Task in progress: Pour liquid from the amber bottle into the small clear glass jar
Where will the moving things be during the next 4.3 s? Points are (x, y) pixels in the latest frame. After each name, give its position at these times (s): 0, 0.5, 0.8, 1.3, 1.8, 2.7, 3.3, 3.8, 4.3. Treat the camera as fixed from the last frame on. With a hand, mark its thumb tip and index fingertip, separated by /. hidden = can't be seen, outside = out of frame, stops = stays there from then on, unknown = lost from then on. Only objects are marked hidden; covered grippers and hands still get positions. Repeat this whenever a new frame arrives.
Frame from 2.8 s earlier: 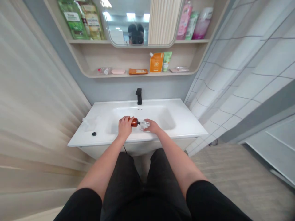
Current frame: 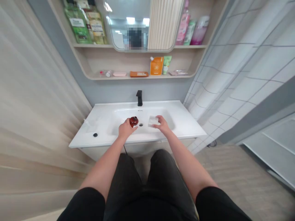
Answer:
amber bottle with white label: (133, 122) (133, 122) (134, 122) (133, 122) (134, 123) (101, 125) (90, 129) (79, 133) (79, 133)
small clear glass jar: (154, 122) (165, 122) (172, 123) (186, 124) stops
left hand: (137, 127)/(131, 121) (137, 127)/(131, 121) (136, 127)/(130, 121) (137, 127)/(131, 121) (137, 128)/(132, 120) (108, 128)/(96, 121) unknown

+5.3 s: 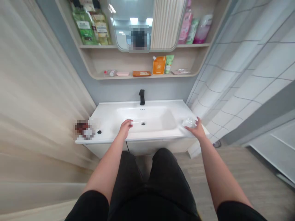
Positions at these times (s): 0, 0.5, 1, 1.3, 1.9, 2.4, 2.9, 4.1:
small clear glass jar: (189, 124) (183, 121) (151, 121) (145, 123) (145, 125) stops
white pump cap with tube: (133, 123) (133, 122) (137, 113) (141, 112) (144, 120) stops
left hand: (132, 123)/(132, 122) (134, 122)/(132, 120) (137, 112)/(134, 110) (142, 112)/(140, 109) (143, 122)/(143, 117) (141, 124)/(145, 118) (142, 124)/(141, 116) (144, 124)/(140, 116)
right hand: (185, 126)/(197, 118) (178, 123)/(184, 118) (148, 124)/(152, 117) (142, 127)/(146, 119) (142, 129)/(144, 121) stops

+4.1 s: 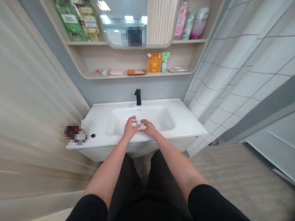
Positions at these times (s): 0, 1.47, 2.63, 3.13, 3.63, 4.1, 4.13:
small clear glass jar: (141, 127) (141, 127) (188, 119) stops
white pump cap with tube: (139, 123) (140, 123) (192, 114) stops
left hand: (140, 125)/(136, 117) (136, 126)/(136, 125) (135, 128)/(133, 132) (134, 129)/(132, 130) (103, 116)/(102, 115) unknown

